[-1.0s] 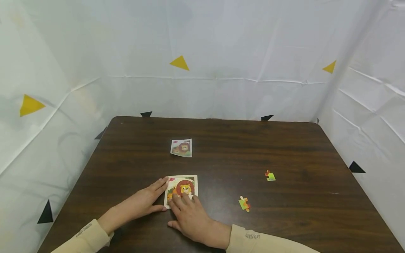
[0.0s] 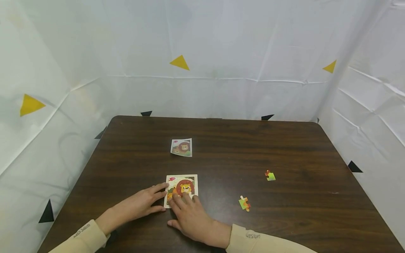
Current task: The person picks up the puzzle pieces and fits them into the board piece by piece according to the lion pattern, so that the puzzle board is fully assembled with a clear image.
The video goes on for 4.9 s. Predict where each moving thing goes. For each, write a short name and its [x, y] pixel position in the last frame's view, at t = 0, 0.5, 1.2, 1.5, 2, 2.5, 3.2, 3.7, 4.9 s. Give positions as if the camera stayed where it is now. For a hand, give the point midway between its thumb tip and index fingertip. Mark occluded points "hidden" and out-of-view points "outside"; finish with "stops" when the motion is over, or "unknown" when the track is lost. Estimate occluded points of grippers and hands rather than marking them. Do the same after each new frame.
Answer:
green and orange puzzle piece with a white tab: [244, 203] [244, 203] [244, 203] [244, 203] [243, 204] [241, 202] [207, 190] [181, 200] [179, 201]
right hand: [172, 207] [213, 181] [254, 187] [244, 199] [241, 202] [241, 200] [210, 192] [184, 200] [182, 209]

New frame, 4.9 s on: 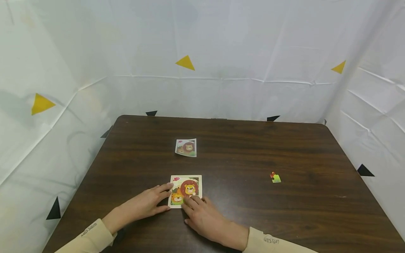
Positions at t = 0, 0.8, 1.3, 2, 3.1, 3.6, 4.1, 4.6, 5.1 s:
green and red corner puzzle piece: [276, 178] [276, 178] [276, 178] [276, 178] [274, 179] [249, 182] [211, 194] [194, 200] [193, 201]
right hand: [186, 209] [186, 211] [205, 191] [275, 176] [270, 176] [247, 181] [211, 193] [195, 199] [195, 199]

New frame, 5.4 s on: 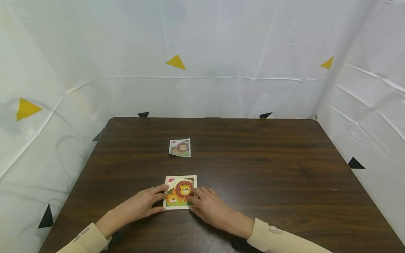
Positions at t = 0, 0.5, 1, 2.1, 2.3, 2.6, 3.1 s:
right hand: [190, 202] [192, 206] [192, 205] [188, 209] stops

